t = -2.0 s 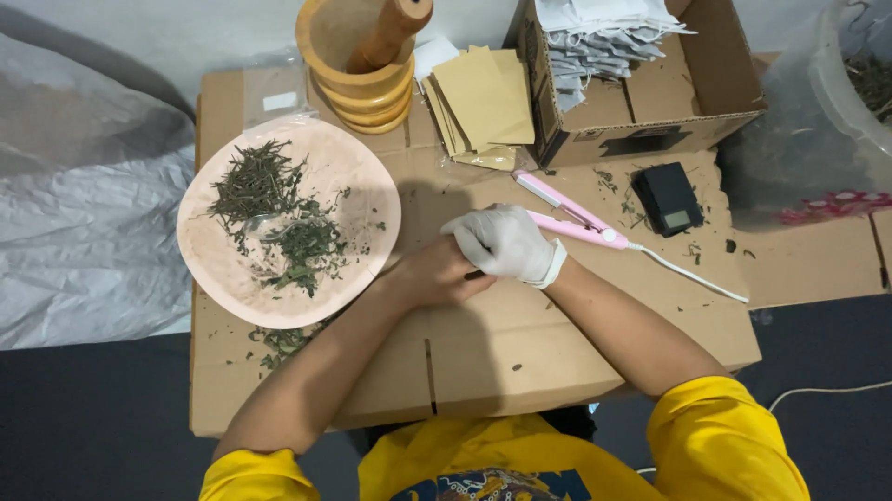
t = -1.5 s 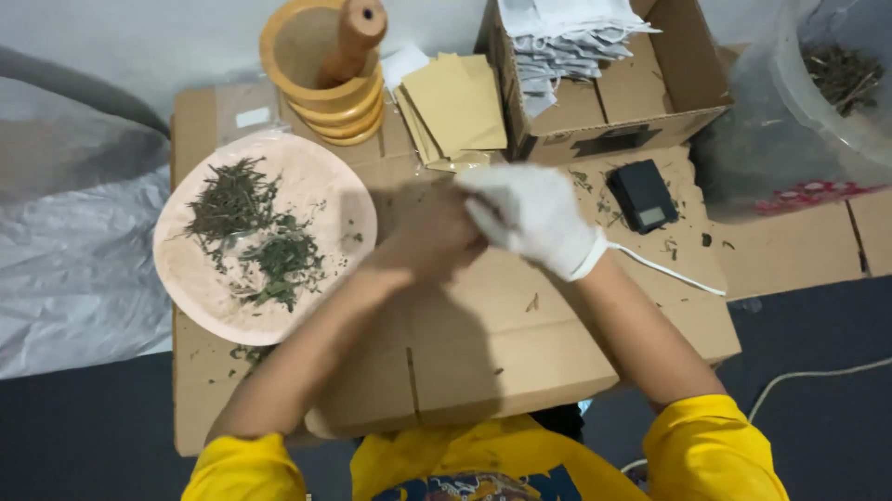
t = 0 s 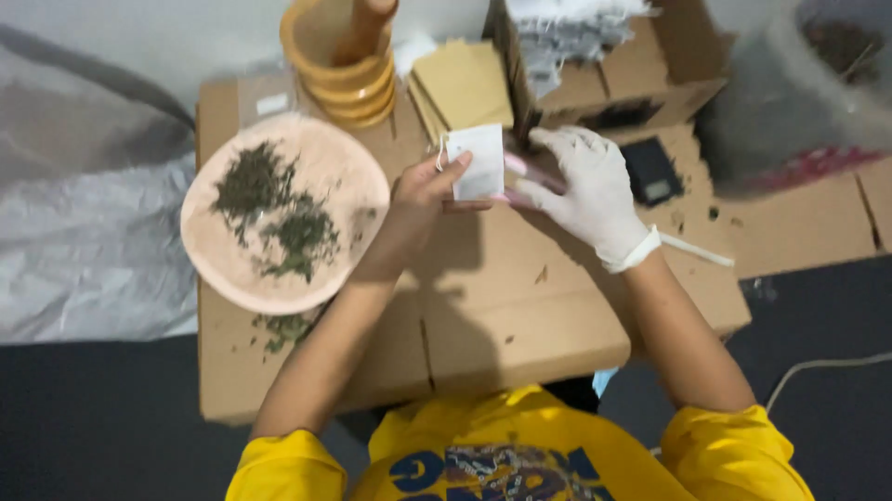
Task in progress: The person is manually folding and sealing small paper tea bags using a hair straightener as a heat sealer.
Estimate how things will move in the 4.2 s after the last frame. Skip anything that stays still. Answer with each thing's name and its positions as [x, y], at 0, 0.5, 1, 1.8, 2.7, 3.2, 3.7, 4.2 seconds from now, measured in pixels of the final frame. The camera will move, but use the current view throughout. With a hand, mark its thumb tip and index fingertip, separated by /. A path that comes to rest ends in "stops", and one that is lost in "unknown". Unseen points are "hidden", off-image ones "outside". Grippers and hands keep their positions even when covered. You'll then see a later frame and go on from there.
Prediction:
pink hair straightener: [537, 185] [531, 172] [513, 199] [477, 198] [473, 219] [490, 208] [472, 222] [484, 219]
white tea bag with string: [475, 163] [457, 220] [447, 239] [450, 215] [451, 223] [451, 228] [455, 242] [448, 234]
left hand: [467, 157]/[482, 152] [446, 191]/[456, 179] [444, 216]/[448, 204] [450, 214]/[450, 204] [448, 227]/[460, 231] [439, 222]/[451, 231] [450, 227]/[462, 225] [441, 227]/[452, 245]
right hand: [505, 195]/[532, 135] [513, 193]/[537, 148] [499, 213]/[514, 178] [466, 212]/[479, 191] [452, 227]/[459, 213] [467, 219]/[473, 202] [460, 234]/[466, 212] [465, 227]/[473, 212]

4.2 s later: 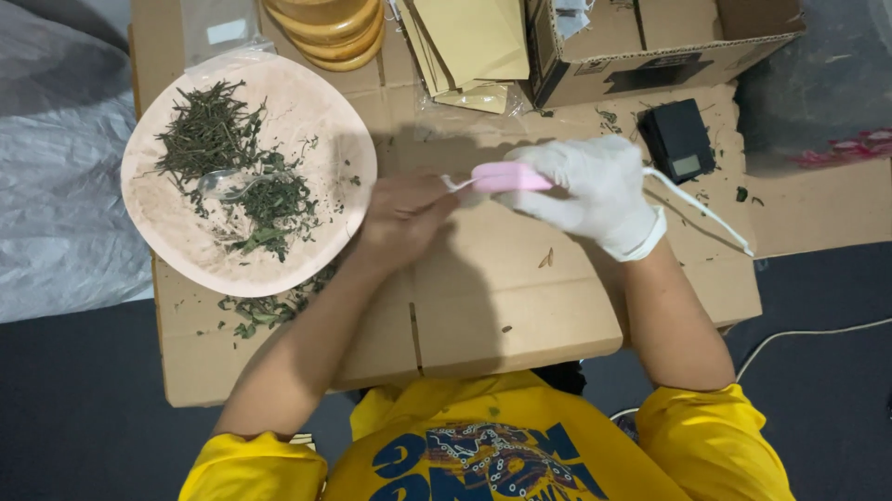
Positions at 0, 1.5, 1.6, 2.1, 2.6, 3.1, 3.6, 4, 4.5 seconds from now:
pink hair straightener: [513, 177] [498, 186] [502, 184] [525, 173] [492, 189] [496, 196] [508, 183] [511, 180] [494, 188]
white tea bag with string: [470, 192] hidden hidden [472, 187] [473, 195] [475, 202] [476, 209] [468, 196] [472, 214]
left hand: [462, 183]/[473, 206] [474, 189]/[470, 223] [479, 189]/[459, 226] [464, 186]/[470, 205] [469, 198]/[469, 209] [465, 199]/[472, 219] [468, 203]/[463, 228] [465, 195]/[472, 199] [462, 201]/[459, 214]
right hand: [492, 186]/[502, 168] [484, 198]/[494, 177] [486, 193]/[500, 172] [505, 199]/[519, 155] [482, 202]/[490, 183] [475, 205]/[483, 188] [494, 200]/[501, 185] [475, 202]/[492, 148] [478, 202]/[485, 190]

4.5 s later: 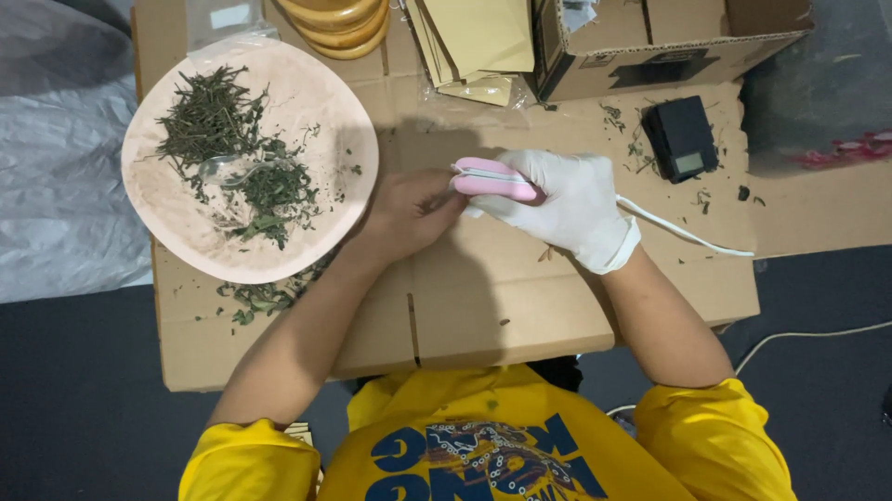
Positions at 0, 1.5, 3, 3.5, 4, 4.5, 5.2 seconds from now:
left hand: [463, 193]/[460, 206] [465, 205]/[471, 207] [485, 186]/[479, 210] [471, 190]/[460, 206] [463, 183]/[447, 207] [465, 175]/[468, 196] [466, 181]/[475, 195]
right hand: [479, 193]/[486, 181] [482, 196]/[496, 175] [479, 184]/[501, 187] [474, 185]/[502, 191] [479, 190]/[498, 182] [478, 188]/[504, 184] [478, 197]/[494, 177]

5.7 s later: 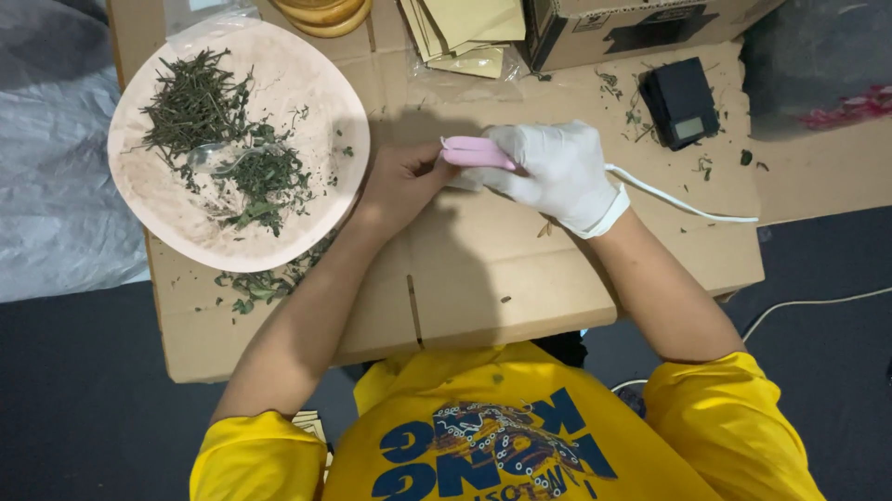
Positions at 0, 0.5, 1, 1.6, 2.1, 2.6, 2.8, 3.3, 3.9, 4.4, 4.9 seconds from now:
pink hair straightener: [481, 153] [483, 154] [489, 144] [496, 142] [492, 150] [487, 156] [487, 158] [486, 160] [480, 166] [479, 180] [499, 196]
white tea bag with string: [466, 180] [465, 179] [467, 168] [468, 151] [473, 173] [474, 182] [474, 184] [472, 187] [467, 187] [459, 212] [460, 221]
left hand: [457, 158]/[470, 157] [455, 167]/[466, 160] [463, 154]/[460, 145] [459, 146]/[469, 140] [459, 158]/[461, 161] [466, 171]/[472, 169] [468, 171]/[471, 173] [465, 173]/[468, 174] [465, 181]/[471, 178] [467, 187]/[443, 209] [472, 213]/[451, 233]
right hand: [475, 169]/[486, 141] [467, 176]/[486, 148] [484, 160]/[501, 149] [479, 155]/[496, 140] [475, 166]/[491, 145] [477, 174]/[494, 149] [474, 175]/[491, 148] [473, 179]/[492, 147] [478, 185]/[498, 162] [471, 194]/[494, 185] [474, 187]/[483, 208]

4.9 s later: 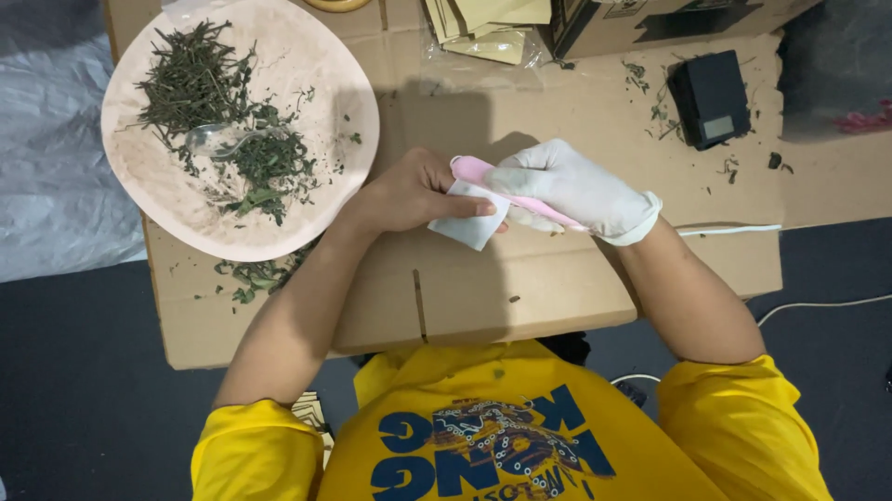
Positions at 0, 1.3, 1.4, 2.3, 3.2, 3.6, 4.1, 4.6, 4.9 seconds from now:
pink hair straightener: [513, 192] [497, 159] [495, 153] [493, 155] [488, 163] stops
white tea bag with string: [470, 216] [476, 195] [478, 191] [471, 188] [472, 198] stops
left hand: [483, 207]/[460, 228] [498, 184]/[481, 200] [484, 173]/[483, 187] [466, 164]/[450, 185] [469, 167]/[472, 180] [472, 168]/[466, 185] [470, 169]/[463, 185] [463, 174]/[466, 189] [462, 176]/[464, 187]
right hand: [487, 182]/[496, 204] [489, 174]/[494, 160] [483, 175]/[500, 138] [476, 191]/[491, 134] [472, 185]/[487, 143] [476, 184]/[494, 150] stops

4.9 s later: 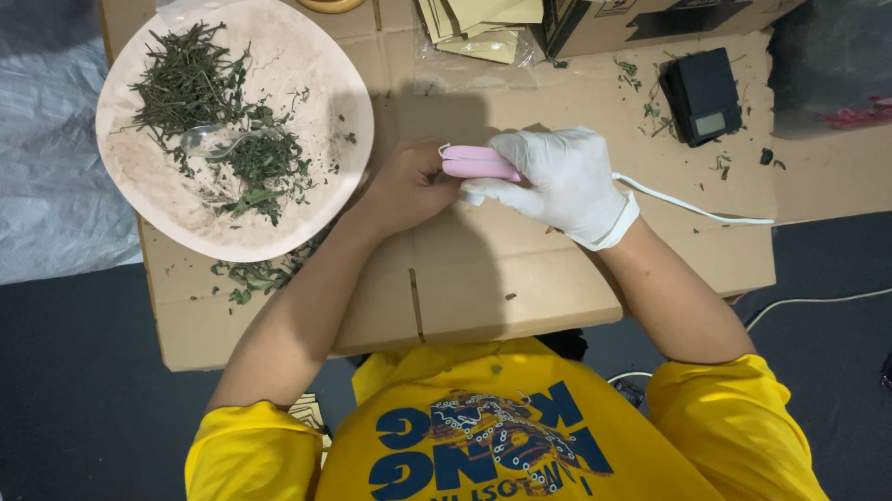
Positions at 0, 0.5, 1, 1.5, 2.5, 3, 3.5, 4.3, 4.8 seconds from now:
pink hair straightener: [482, 163] [482, 163] [482, 162] [484, 165] [517, 154] [532, 124] [506, 155] [534, 127] [548, 125]
white tea bag with string: [472, 193] [472, 194] [472, 193] [470, 195] [459, 172] [374, 124] [432, 137] [475, 165] [479, 168]
tan kraft paper pouch: [491, 13] [491, 13] [491, 13] [491, 13] [491, 13] [491, 13] [491, 13] [491, 13] outside
left hand: [458, 175]/[461, 186] [457, 168]/[459, 184] [460, 170]/[464, 183] [466, 170]/[466, 190] [452, 169]/[468, 168] [381, 114]/[388, 125] [442, 128]/[451, 122] [478, 162]/[471, 170] [499, 182]/[463, 91]
right hand: [473, 182]/[491, 151] [472, 183]/[490, 151] [470, 183]/[490, 150] [474, 189]/[490, 150] [490, 173]/[523, 154] [510, 153]/[527, 115] [478, 185]/[481, 118] [510, 61]/[526, 27] [478, 13]/[506, 28]

